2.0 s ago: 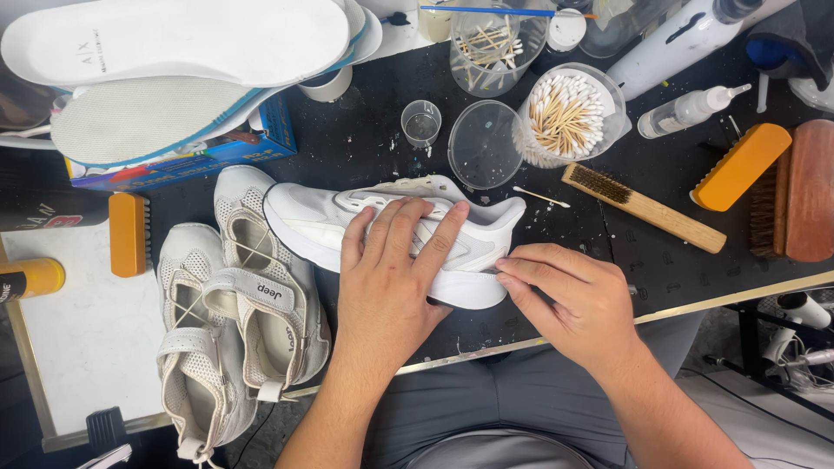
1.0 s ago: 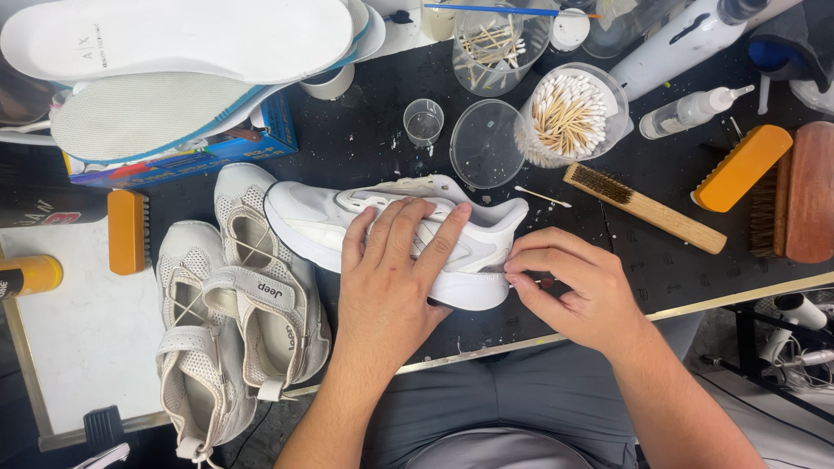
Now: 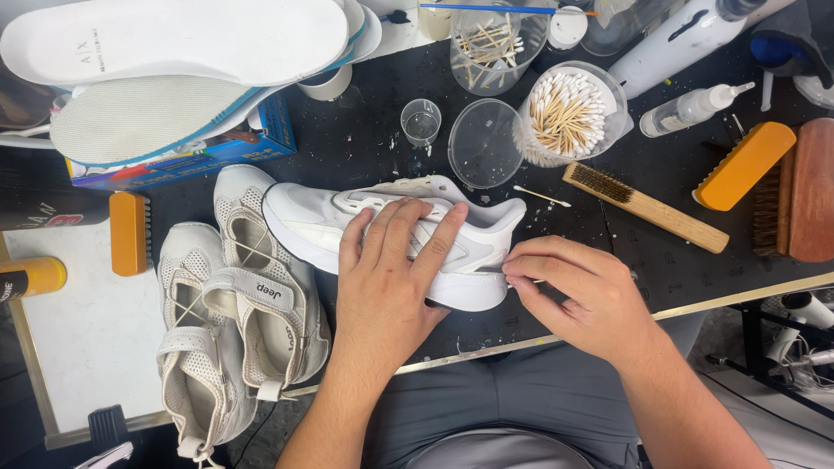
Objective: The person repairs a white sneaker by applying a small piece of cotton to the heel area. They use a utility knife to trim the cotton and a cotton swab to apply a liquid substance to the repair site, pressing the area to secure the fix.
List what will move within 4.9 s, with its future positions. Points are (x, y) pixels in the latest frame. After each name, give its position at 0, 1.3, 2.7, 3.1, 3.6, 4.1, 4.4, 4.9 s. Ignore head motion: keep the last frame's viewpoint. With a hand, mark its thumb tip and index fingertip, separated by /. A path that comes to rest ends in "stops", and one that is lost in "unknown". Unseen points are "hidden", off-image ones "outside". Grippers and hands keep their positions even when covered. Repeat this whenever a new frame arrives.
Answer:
metal utility knife with red end: (540, 279) (538, 278) (536, 267) (534, 271) (534, 271) (536, 272) (545, 275) (559, 278)
left hand: (451, 306)/(461, 205) (449, 307)/(461, 206) (482, 330)/(462, 234) (482, 331)/(460, 228) stops
right hand: (513, 282)/(512, 267) (512, 284)/(507, 273) (527, 278)/(512, 259) (524, 282)/(508, 263) (525, 283)/(505, 265) (526, 285)/(508, 266) (529, 286)/(519, 268) (514, 299)/(510, 284)

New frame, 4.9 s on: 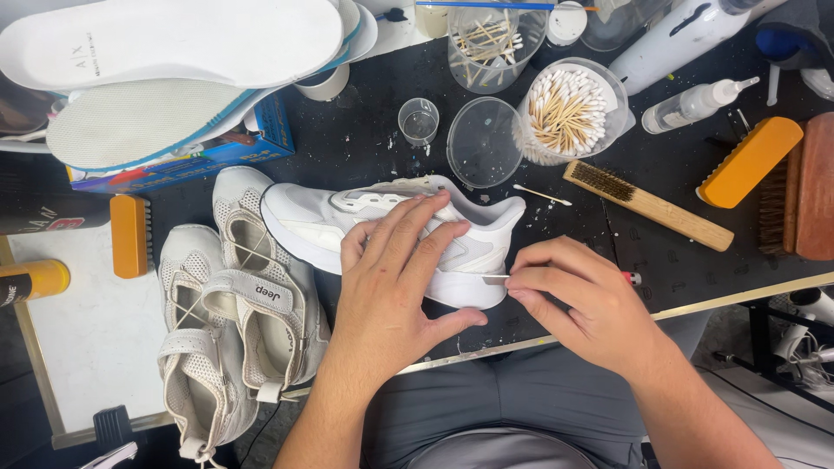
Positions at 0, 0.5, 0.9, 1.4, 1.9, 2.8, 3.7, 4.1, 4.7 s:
metal utility knife with red end: (560, 278) (559, 280) (558, 279) (555, 276) (551, 279) (540, 277) (543, 282) (547, 283) (534, 285)
left hand: (483, 331)/(460, 225) (484, 329)/(461, 224) (484, 330)/(464, 225) (485, 329)/(462, 223) (484, 330)/(464, 223) (487, 330)/(464, 224) (476, 293)/(483, 265) (481, 280)/(476, 272) (473, 300)/(464, 300)
right hand: (515, 299)/(510, 284) (507, 293)/(493, 274) (507, 291)/(488, 270) (511, 294)/(485, 271) (509, 285)/(486, 267) (513, 282)/(491, 267) (515, 286)/(493, 271) (520, 290)/(504, 274) (539, 293)/(534, 276)

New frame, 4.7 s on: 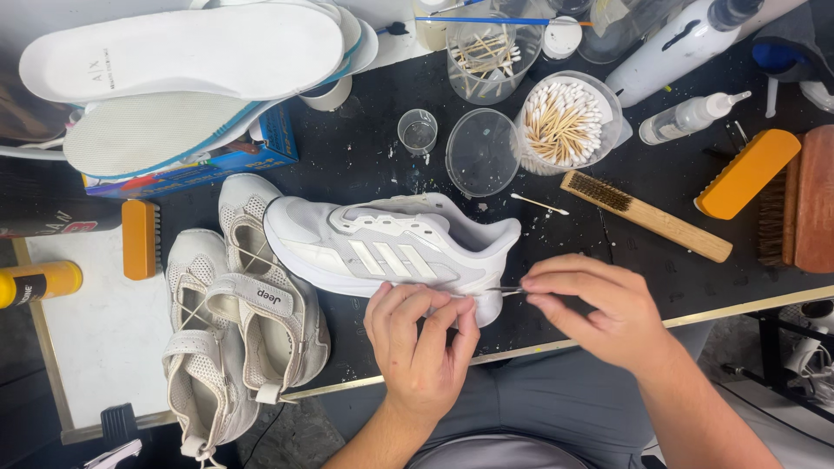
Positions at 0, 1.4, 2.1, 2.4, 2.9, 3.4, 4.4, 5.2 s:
white sneaker with three stripes: (391, 254) (390, 263) (391, 263) (391, 263) (391, 263) (391, 265) (391, 242) (393, 232)
metal utility knife with red end: (532, 290) (526, 311) (526, 311) (526, 312) (523, 312) (533, 314) (519, 254) (506, 250)
left hand: (471, 304)/(461, 303) (466, 325)/(457, 323) (469, 326)/(458, 324) (469, 325)/(458, 325) (469, 324)/(458, 326) (466, 337)/(454, 336) (472, 316)/(437, 327) (462, 312)/(430, 320)
right hand: (536, 299)/(532, 282) (515, 324)/(506, 305) (518, 324)/(509, 307) (517, 325)/(508, 308) (517, 330)/(505, 311) (524, 324)/(519, 309) (479, 283)/(495, 225) (469, 278)/(487, 230)

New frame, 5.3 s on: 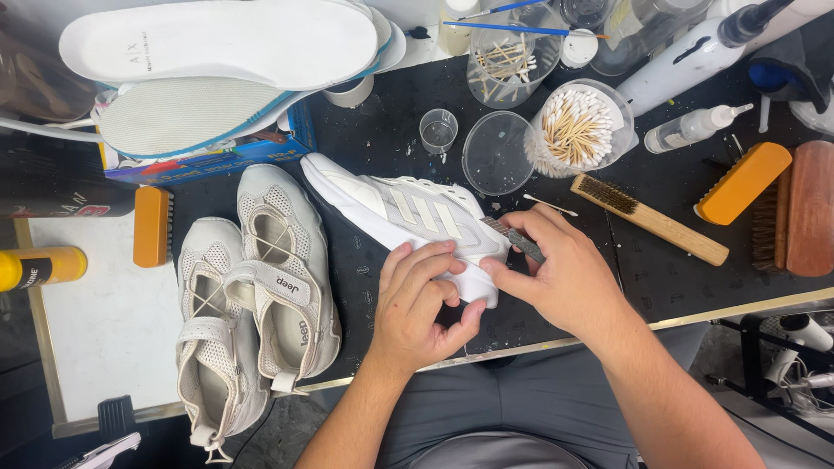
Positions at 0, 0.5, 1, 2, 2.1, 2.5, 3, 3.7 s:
white sneaker with three stripes: (410, 223) (411, 223) (406, 232) (393, 236) (393, 235) (391, 236) (394, 235) (399, 228)
metal utility knife with red end: (520, 241) (520, 245) (518, 262) (535, 269) (536, 269) (531, 276) (526, 305) (561, 282)
left hand: (478, 302)/(449, 308) (480, 299)/(446, 307) (435, 307)/(411, 311) (418, 304)/(353, 250) (418, 304)/(355, 250) (418, 303)/(377, 255) (417, 294)/(382, 250) (420, 286)/(378, 260)
right hand: (485, 267)/(500, 222) (485, 263)/(497, 224) (483, 286)/(487, 251) (490, 275)/(481, 250) (490, 275)/(482, 250) (484, 280)/(483, 257) (519, 308)/(527, 291) (501, 310)/(494, 292)

